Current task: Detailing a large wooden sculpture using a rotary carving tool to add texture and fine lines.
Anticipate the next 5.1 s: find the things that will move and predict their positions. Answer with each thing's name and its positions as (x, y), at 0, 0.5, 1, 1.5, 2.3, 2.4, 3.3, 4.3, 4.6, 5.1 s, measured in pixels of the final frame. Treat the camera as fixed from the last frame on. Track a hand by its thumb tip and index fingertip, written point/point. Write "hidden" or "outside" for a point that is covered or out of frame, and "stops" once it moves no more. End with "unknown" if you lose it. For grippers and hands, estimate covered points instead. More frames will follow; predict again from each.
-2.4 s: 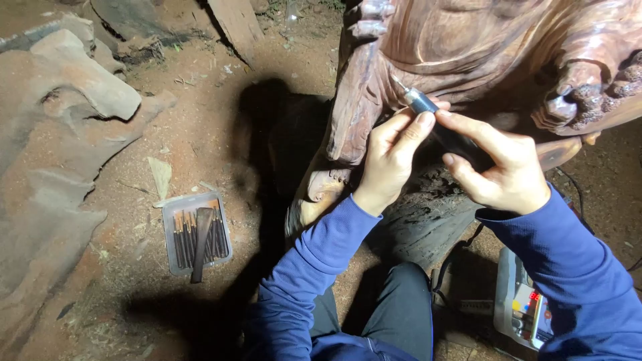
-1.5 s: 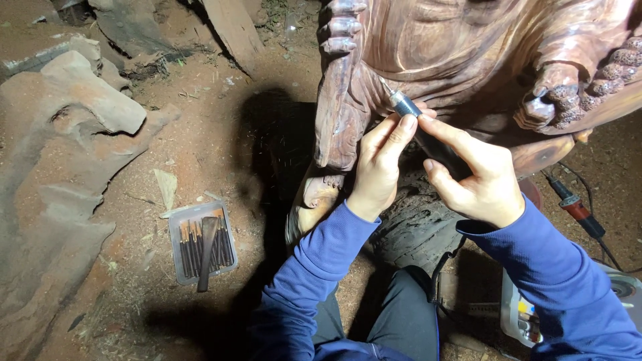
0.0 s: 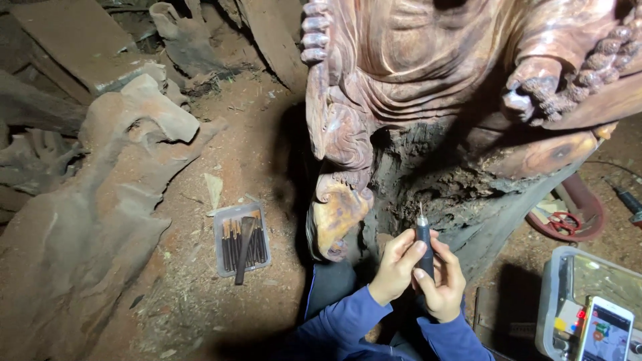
dark blue rotary carving handpiece: (424, 251) (428, 266) (426, 267) (418, 265) (404, 263) (406, 263) (422, 282) (446, 254) (445, 235) (444, 228)
left hand: (425, 244)/(436, 235) (431, 258)/(438, 246) (428, 257)/(436, 248) (418, 256)/(426, 246) (398, 251)/(409, 242) (402, 253)/(413, 241) (409, 261)/(421, 250) (408, 227)/(421, 210) (399, 218)/(412, 220) (394, 213)/(396, 195)
right hand: (418, 270)/(435, 243) (418, 280)/(434, 251) (417, 281)/(433, 252) (412, 280)/(425, 252) (397, 283)/(409, 246) (400, 284)/(412, 248) (417, 299)/(424, 263) (412, 241)/(412, 219) (410, 221)/(408, 206) (405, 213)/(404, 201)

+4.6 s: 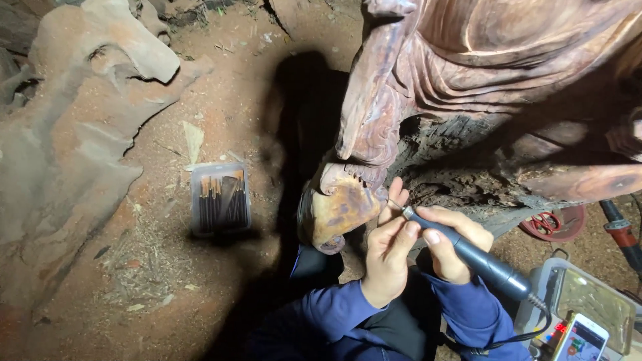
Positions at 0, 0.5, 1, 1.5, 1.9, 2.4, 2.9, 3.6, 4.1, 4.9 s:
dark blue rotary carving handpiece: (466, 253) (465, 244) (458, 248) (452, 253) (451, 254) (441, 258) (448, 261) (461, 333) (413, 283) (385, 246)
left hand: (414, 224)/(426, 226) (408, 218)/(412, 193) (403, 220)/(407, 195) (400, 222)/(410, 204) (399, 222)/(410, 207) (396, 224)/(408, 206) (399, 225)/(411, 209) (436, 283)/(449, 283) (363, 243)/(388, 229) (347, 215)/(367, 208)
right hand: (426, 230)/(425, 209) (421, 219)/(420, 202) (416, 223)/(415, 206) (411, 224)/(408, 209) (412, 227)/(406, 211) (400, 229)/(398, 212) (406, 229)/(405, 212) (441, 309)/(452, 277) (388, 295)/(375, 256) (348, 246)/(344, 222)

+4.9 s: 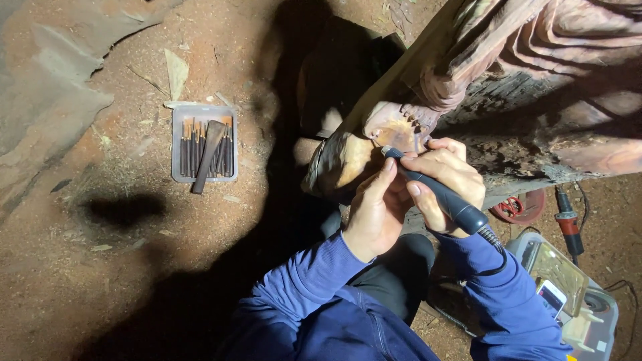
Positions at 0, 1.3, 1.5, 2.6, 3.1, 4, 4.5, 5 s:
dark blue rotary carving handpiece: (437, 192) (433, 304) (419, 298) (374, 246) (384, 242) stops
left hand: (392, 160)/(412, 156) (446, 273)/(460, 279) (431, 268)/(443, 270) (364, 219)/(377, 214) (374, 217)/(383, 210) stops
right hand: (409, 185)/(402, 163) (425, 298)/(446, 281) (432, 312)/(430, 270) (375, 256)/(375, 224) (382, 249)/(383, 221) (387, 254)/(382, 227) stops

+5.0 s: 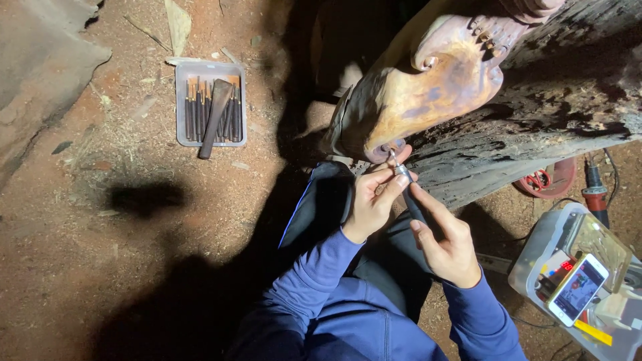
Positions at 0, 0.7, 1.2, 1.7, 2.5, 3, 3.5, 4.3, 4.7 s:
dark blue rotary carving handpiece: (414, 208) (423, 213) (465, 203) (456, 193) (554, 41) (579, 30) (568, 42) (570, 56) (575, 41)
left hand: (405, 177)/(417, 174) (421, 189)/(432, 180) (410, 251)/(398, 234) (416, 236)/(411, 221) (558, 140)/(573, 60) (564, 136)/(585, 48) (566, 139)/(577, 60) (575, 152)/(586, 79) (593, 135)/(589, 66)
right hand: (416, 220)/(413, 187) (420, 223)/(428, 195) (449, 203)/(451, 204) (444, 193)/(439, 195) (508, 61)/(556, 13) (537, 51)/outside (531, 60)/(578, 12) (524, 75)/(573, 32) (522, 61)/(579, 14)

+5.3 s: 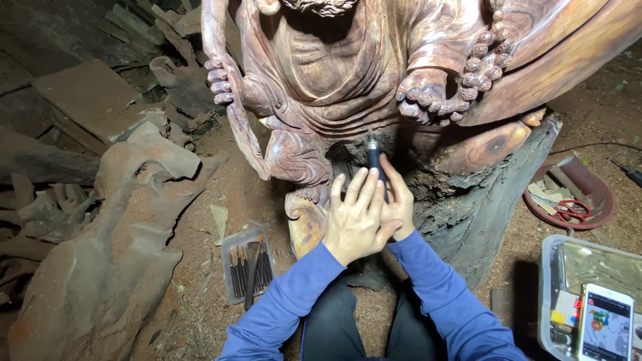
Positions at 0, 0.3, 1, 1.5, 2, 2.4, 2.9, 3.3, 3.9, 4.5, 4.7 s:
dark blue rotary carving handpiece: (377, 172) (361, 178) (370, 172) (365, 176) (369, 172) (377, 172) (356, 174) (378, 170) (354, 168) (376, 179) (352, 175)
left hand: (405, 220)/(380, 184) (393, 228)/(366, 191) (401, 216)/(376, 183) (397, 223)/(372, 187) (398, 214)/(375, 182) (406, 224)/(384, 185) (396, 225)/(367, 188) (407, 221)/(384, 186) (389, 213)/(361, 179) (360, 188)/(361, 169) (335, 162)/(352, 162)
right hand: (370, 185)/(381, 158) (356, 192)/(362, 163) (367, 183)/(374, 156) (362, 192)/(367, 162) (365, 184)/(371, 155) (371, 188)/(384, 160) (355, 191)/(362, 162) (372, 186)/(387, 160) (349, 186)/(358, 154) (374, 192)/(386, 160) (353, 191)/(354, 155)

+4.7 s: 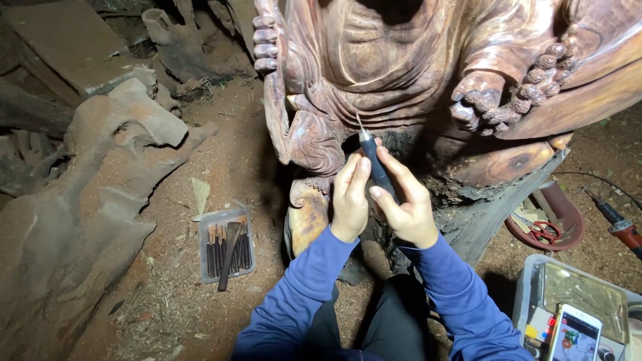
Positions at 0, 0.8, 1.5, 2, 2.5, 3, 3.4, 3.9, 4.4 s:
dark blue rotary carving handpiece: (379, 170) (382, 166) (424, 173) (406, 143) (385, 119) (384, 122) (392, 129) (398, 133) (389, 117)
left hand: (366, 155)/(384, 157) (369, 155)/(384, 158) (401, 163)/(425, 146) (380, 139)/(398, 117) (361, 110)/(385, 95) (361, 114)/(383, 100) (366, 120)/(391, 99) (370, 125)/(397, 99) (366, 111)/(387, 95)
right hand: (374, 187)/(382, 150) (376, 181)/(387, 146) (427, 200)/(415, 154) (431, 178)/(402, 138) (402, 137)/(368, 103) (403, 137)/(367, 105) (409, 144)/(376, 113) (410, 147)/(378, 119) (405, 134)/(374, 106)

